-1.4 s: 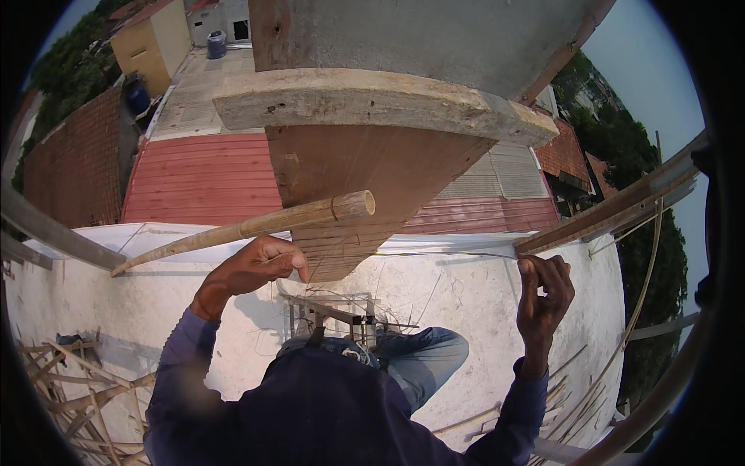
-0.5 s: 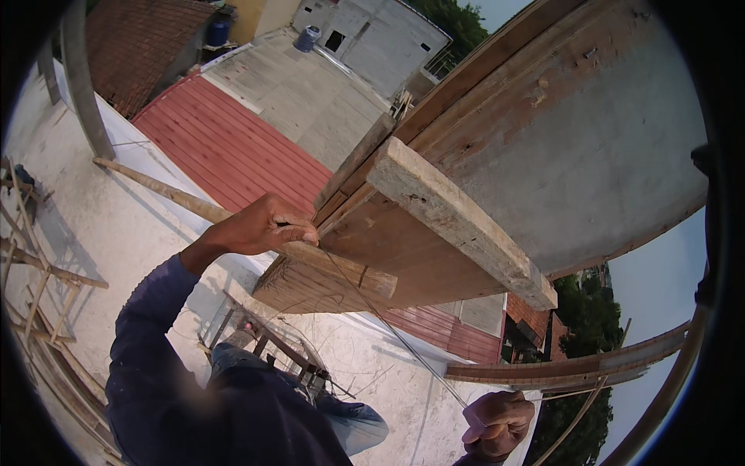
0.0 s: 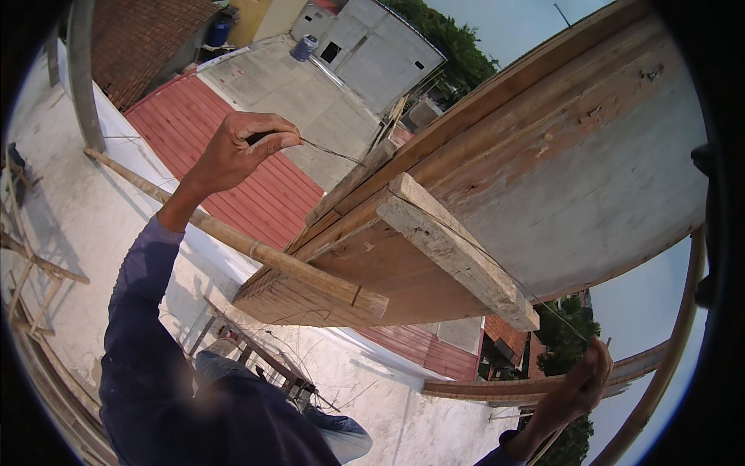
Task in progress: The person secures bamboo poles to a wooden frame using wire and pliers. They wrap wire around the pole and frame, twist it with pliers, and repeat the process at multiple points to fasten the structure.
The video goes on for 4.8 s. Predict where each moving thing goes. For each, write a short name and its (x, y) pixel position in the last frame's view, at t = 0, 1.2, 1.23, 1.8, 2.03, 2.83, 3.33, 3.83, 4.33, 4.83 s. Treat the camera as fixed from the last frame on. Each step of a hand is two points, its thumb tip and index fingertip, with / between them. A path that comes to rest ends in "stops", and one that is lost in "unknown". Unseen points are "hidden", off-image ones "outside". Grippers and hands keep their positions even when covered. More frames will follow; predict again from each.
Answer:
thin metal tie wire: (448, 227) (429, 186) (430, 185) (441, 176) (422, 193) (419, 196) (421, 196) (420, 200) (470, 178) (423, 205)
left hand: (298, 145)/(304, 142) (412, 130)/(410, 127) (414, 132)/(412, 127) (419, 128)/(422, 122) (412, 140)/(419, 137) (369, 179)/(371, 186) (371, 201)/(372, 210) (373, 214)/(374, 220) (350, 232)/(347, 236) (386, 230)/(392, 242)
right hand: (600, 352)/(598, 340) (430, 227)/(434, 200) (430, 228)/(436, 200) (446, 228)/(452, 205) (420, 238)/(427, 216) (406, 250)/(417, 226) (409, 252)/(413, 235) (401, 260)/(405, 248) (486, 210)/(472, 198) (407, 253)/(410, 242)

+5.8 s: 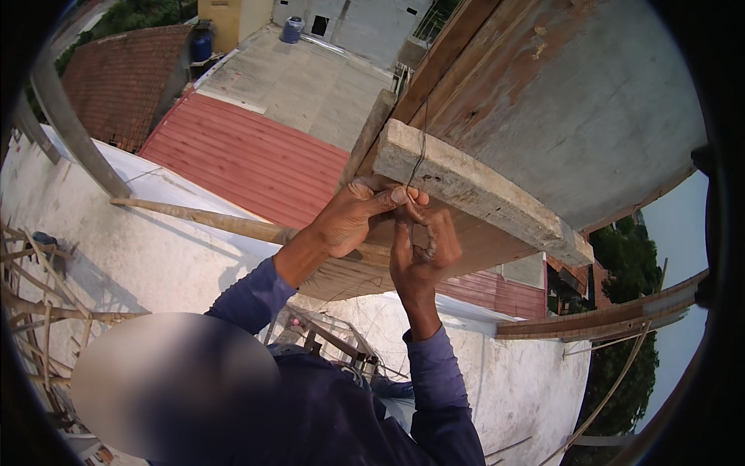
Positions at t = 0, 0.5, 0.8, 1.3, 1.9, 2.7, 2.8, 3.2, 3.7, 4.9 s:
thin metal tie wire: (424, 146) (423, 151) (427, 152) (430, 152) (427, 159) (423, 168) stops
left hand: (397, 193)/(413, 191) (402, 193)/(412, 193) (403, 190)/(412, 190) (405, 191)/(409, 195) (393, 157)/(419, 173) (322, 132)/(352, 88) (361, 114)/(390, 86) (403, 144)/(411, 123) (414, 142)/(408, 127) (422, 152)/(405, 148)
right hand: (405, 218)/(409, 202) (411, 228)/(430, 209) (429, 209)/(433, 196) (440, 206)/(449, 207) (417, 183)/(415, 176) (390, 367)/(390, 356) (381, 373)/(380, 365) (379, 372)/(381, 369) (383, 376)/(384, 370) (349, 333)/(354, 316)

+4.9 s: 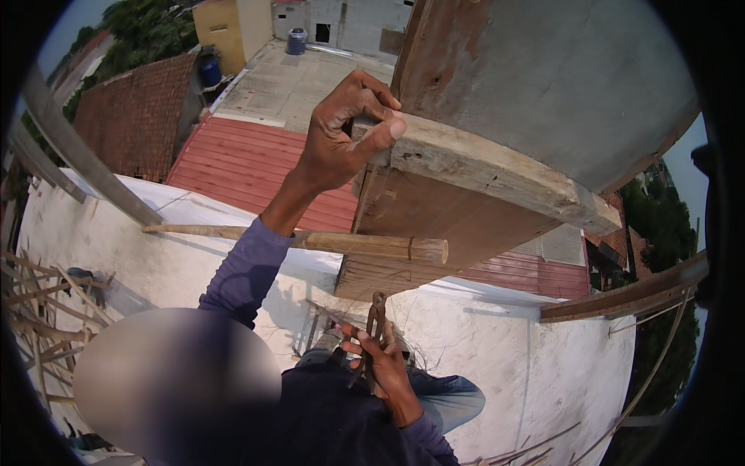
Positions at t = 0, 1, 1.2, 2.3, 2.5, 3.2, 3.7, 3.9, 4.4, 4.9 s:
dark steel pliers: (374, 332) (389, 225) (387, 232) (387, 228) (389, 226) (391, 229) (395, 227) (393, 230) (383, 226) (390, 227)
left hand: (400, 132)/(383, 132) (399, 146)/(395, 128) (399, 144)/(393, 127) (334, 148)/(352, 144) (335, 153)/(354, 155) (375, 181)/(406, 180) (367, 190)/(372, 181) (377, 194)/(377, 187) (372, 199)/(369, 198) (366, 200)/(369, 193)
right hand: (367, 329)/(374, 311) (387, 252)/(370, 238) (380, 248)/(366, 243) (392, 243)/(355, 262) (392, 244)/(355, 261) (394, 244)/(360, 258) (397, 243)/(363, 255) (389, 247)/(363, 244) (383, 246)/(369, 222) (384, 236)/(371, 260)

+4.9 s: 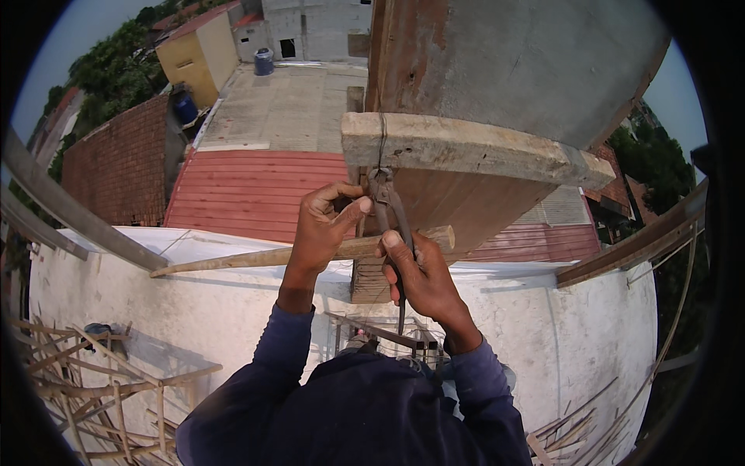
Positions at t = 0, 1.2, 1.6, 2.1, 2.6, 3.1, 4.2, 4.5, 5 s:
thin metal tie wire: (383, 140) (394, 127) (397, 129) (400, 131) (388, 130) (394, 132) (396, 130) (391, 132) (386, 136)
dark steel pliers: (393, 224) (416, 226) (422, 223) (421, 220) (404, 226) (427, 217) (417, 224) (414, 224) (415, 232)
left hand: (366, 203)/(367, 196) (446, 225)/(447, 261) (456, 233)/(443, 266) (457, 235)/(451, 254) (437, 239)/(434, 261) (463, 223)/(457, 243) (426, 258)/(446, 241) (422, 262)/(455, 242) (441, 218)/(460, 262)
right hand: (390, 233)/(381, 259) (438, 252)/(428, 283) (432, 268)/(428, 289) (432, 280)/(434, 278) (427, 263)/(425, 305) (447, 265)/(450, 248) (421, 270)/(409, 283) (421, 265)/(415, 266) (416, 280)/(420, 263)

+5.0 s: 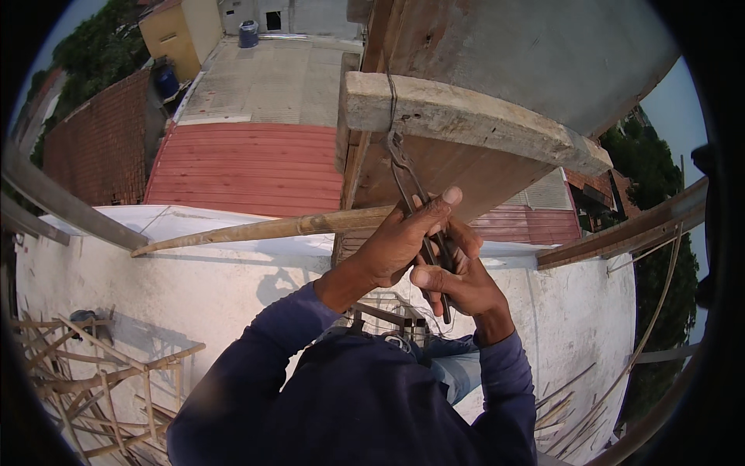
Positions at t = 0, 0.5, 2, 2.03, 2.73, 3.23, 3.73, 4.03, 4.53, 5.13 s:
thin metal tie wire: (393, 100) (376, 98) (405, 96) (405, 97) (417, 92) (417, 96) (416, 97) (416, 95) (411, 95) (406, 97)
dark steel pliers: (417, 204) (424, 190) (437, 187) (435, 187) (459, 180) (465, 173) (463, 173) (464, 177) (423, 196) (439, 187)
left hand: (445, 190)/(461, 238) (450, 166)/(453, 212) (471, 182)/(473, 210) (469, 191)/(470, 217) (477, 156)/(489, 202) (480, 141)/(497, 182) (479, 137)/(499, 175) (497, 152)/(497, 193) (454, 177)/(438, 233) (462, 161)/(471, 210)
right hand: (418, 256)/(420, 237) (454, 248)/(467, 233) (451, 234)/(458, 241) (443, 243)/(452, 258) (495, 241)/(503, 201) (504, 215)/(505, 175) (504, 205)/(503, 163) (491, 222)/(500, 180) (445, 239)/(438, 268) (467, 244)/(474, 221)

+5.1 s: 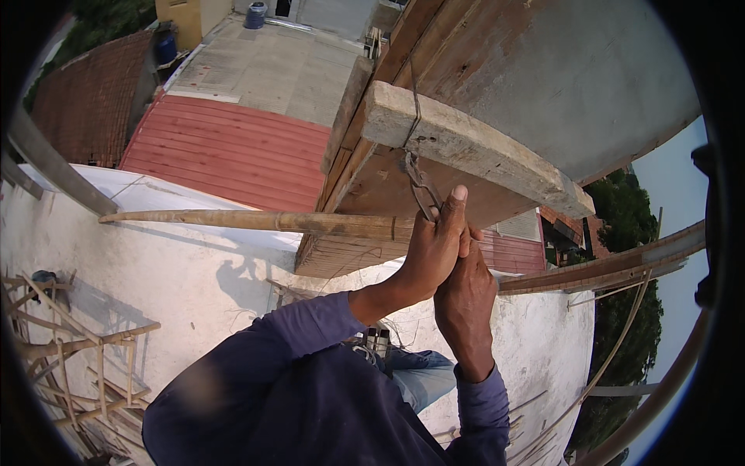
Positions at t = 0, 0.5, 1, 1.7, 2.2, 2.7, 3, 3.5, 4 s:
thin metal tie wire: (417, 114) (410, 116) (419, 115) (419, 113) (418, 116) (400, 117) (392, 118) (404, 118) (416, 123)
dark steel pliers: (432, 207) (439, 199) (412, 215) (418, 213) (432, 218) (429, 211) (428, 208) (431, 206) (398, 211)
left hand: (461, 188)/(460, 235) (464, 173)/(465, 216) (434, 229)/(426, 232) (428, 225)/(439, 235) (456, 177)/(446, 231) (457, 172)/(447, 223) (460, 169)/(454, 217) (467, 185)/(456, 226) (435, 203)/(405, 243)
right hand: (448, 266)/(458, 245) (461, 233)/(466, 208) (399, 259)/(396, 279) (415, 249)/(406, 277) (435, 273)/(439, 272) (446, 272)/(465, 254) (455, 262)/(471, 248) (447, 260)/(456, 247) (399, 264)/(389, 293)

